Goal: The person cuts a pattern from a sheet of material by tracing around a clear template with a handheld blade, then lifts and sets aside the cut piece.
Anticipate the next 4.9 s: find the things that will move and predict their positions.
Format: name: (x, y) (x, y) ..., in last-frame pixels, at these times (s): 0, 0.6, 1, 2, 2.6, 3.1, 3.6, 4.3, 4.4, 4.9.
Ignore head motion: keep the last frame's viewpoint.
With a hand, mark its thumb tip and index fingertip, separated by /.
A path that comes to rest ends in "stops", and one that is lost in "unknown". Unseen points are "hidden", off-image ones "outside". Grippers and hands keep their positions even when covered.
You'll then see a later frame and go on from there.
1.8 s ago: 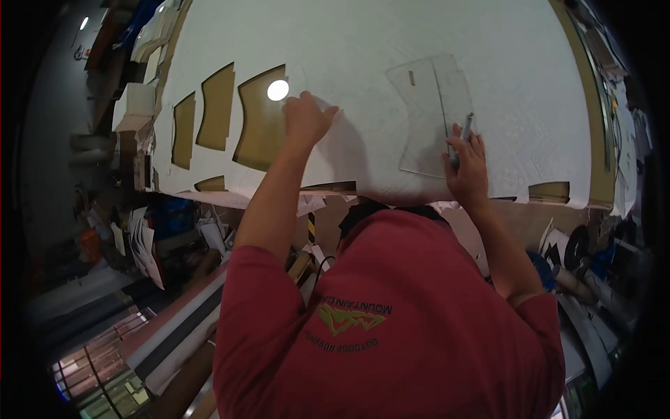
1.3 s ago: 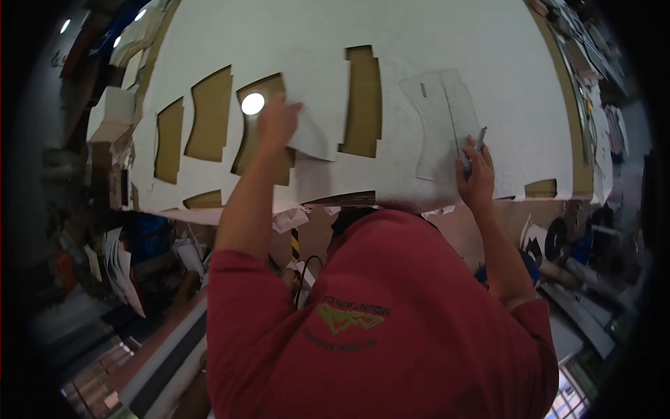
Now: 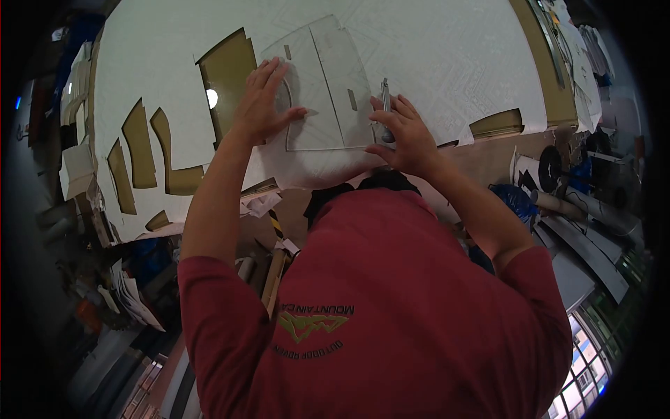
grey-handled cutting knife: (386, 107) (382, 114) (382, 115) (383, 114) (382, 115) (378, 117) stops
right hand: (371, 148)/(374, 117) (364, 150)/(365, 121) (366, 149)/(367, 122) (363, 151)/(366, 121) (364, 151)/(367, 123) (365, 152)/(363, 129) stops

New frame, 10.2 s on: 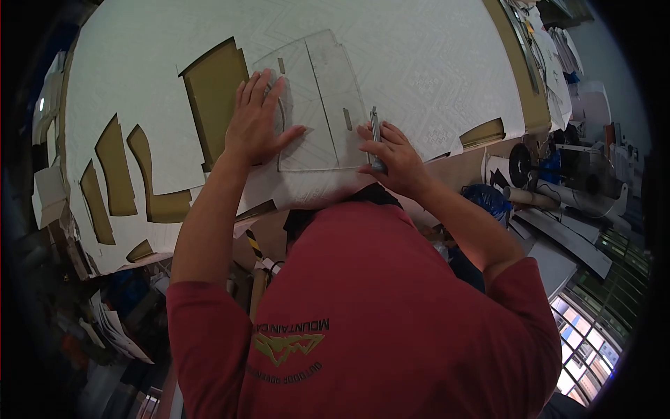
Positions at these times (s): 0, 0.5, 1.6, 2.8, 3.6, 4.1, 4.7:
grey-handled cutting knife: (376, 136) (376, 137) (396, 139) (391, 165) (332, 187) (387, 183) (381, 173)
right hand: (363, 169)/(365, 149) (362, 170)/(365, 149) (379, 164)/(381, 151) (388, 172)/(385, 165) (324, 191)/(325, 180) (380, 179)/(387, 176) (372, 170)/(379, 166)

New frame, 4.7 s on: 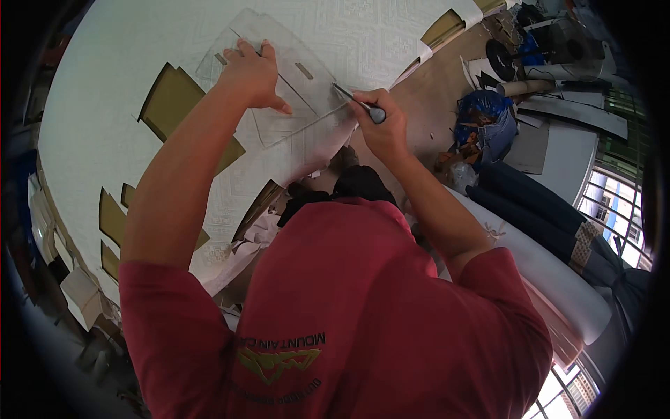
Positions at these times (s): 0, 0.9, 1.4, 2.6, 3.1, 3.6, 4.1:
grey-handled cutting knife: (360, 104) (363, 61) (358, 58) (357, 75) (298, 20) (286, 6) outside
right hand: (350, 104)/(355, 98) (361, 69)/(357, 62) (357, 67)/(354, 62) (347, 75)/(354, 71) (287, 23)/(295, 16) (280, 9)/(282, 6) (279, 3)/outside

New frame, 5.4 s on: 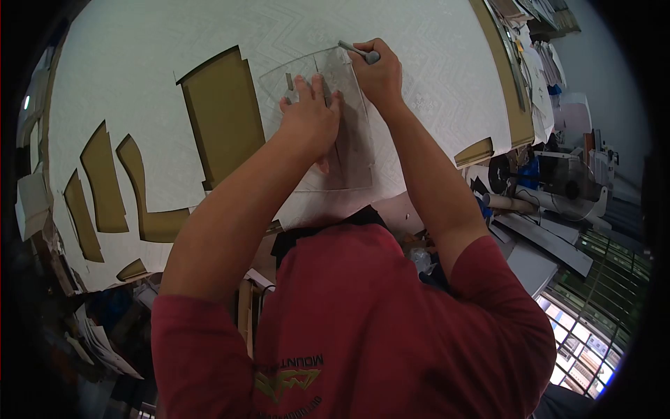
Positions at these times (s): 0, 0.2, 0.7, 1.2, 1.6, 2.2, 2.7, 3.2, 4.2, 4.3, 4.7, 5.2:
grey-handled cutting knife: (359, 51) (364, 40) (280, 48) (268, 59) (420, 88) (313, 214) (297, 212) (291, 211) (299, 148) (299, 132) (265, 96) (304, 253)
left hand: (317, 166)/(333, 91) (319, 166)/(333, 92) (314, 160)/(331, 92) (315, 164)/(334, 93) (319, 165)/(338, 99) (297, 158)/(340, 102) (299, 156)/(334, 107) (304, 153)/(343, 99) (304, 114)/(313, 85) (301, 112)/(307, 86) (306, 108)/(323, 83) (301, 118)/(320, 85)
right hand: (351, 50)/(358, 48) (357, 45)/(357, 39) (282, 56)/(277, 52) (267, 70)/(260, 64) (411, 83)/(415, 78) (304, 216)/(311, 208) (289, 209)/(297, 203) (281, 205)/(291, 204) (295, 146)/(302, 143) (296, 134)/(302, 127) (263, 93)/(267, 84) (292, 252)/(292, 247)

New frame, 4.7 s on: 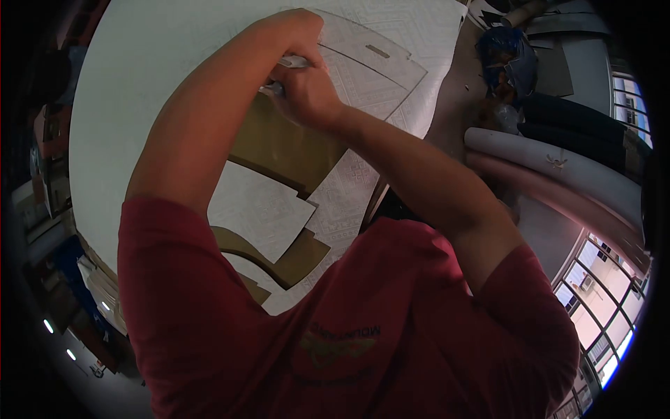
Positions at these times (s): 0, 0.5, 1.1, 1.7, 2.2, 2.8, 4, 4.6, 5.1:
clear plastic template: (354, 67) (354, 67) (354, 65) (367, 12) outside outside outside stops
grey-handled cutting knife: (272, 88) (427, 174) (482, 80) outside outside outside outside outside outside
white cut pattern piece: hidden (346, 65) (346, 65) (346, 65) (341, 58) (331, 64) (245, 178) stops
left hand: (312, 67)/(302, 40) (317, 77)/(302, 43) (351, 89)/(333, 69) (386, 64)/(337, 59) (356, 65)/(315, 78) (317, 71)/(310, 85) (379, 3)/outside outside outside
right hand: (268, 88)/(264, 79) (417, 183)/(414, 178) (477, 88)/(480, 80) (408, 24)/(400, 7) (401, 3)/outside (399, 1)/outside outside stops

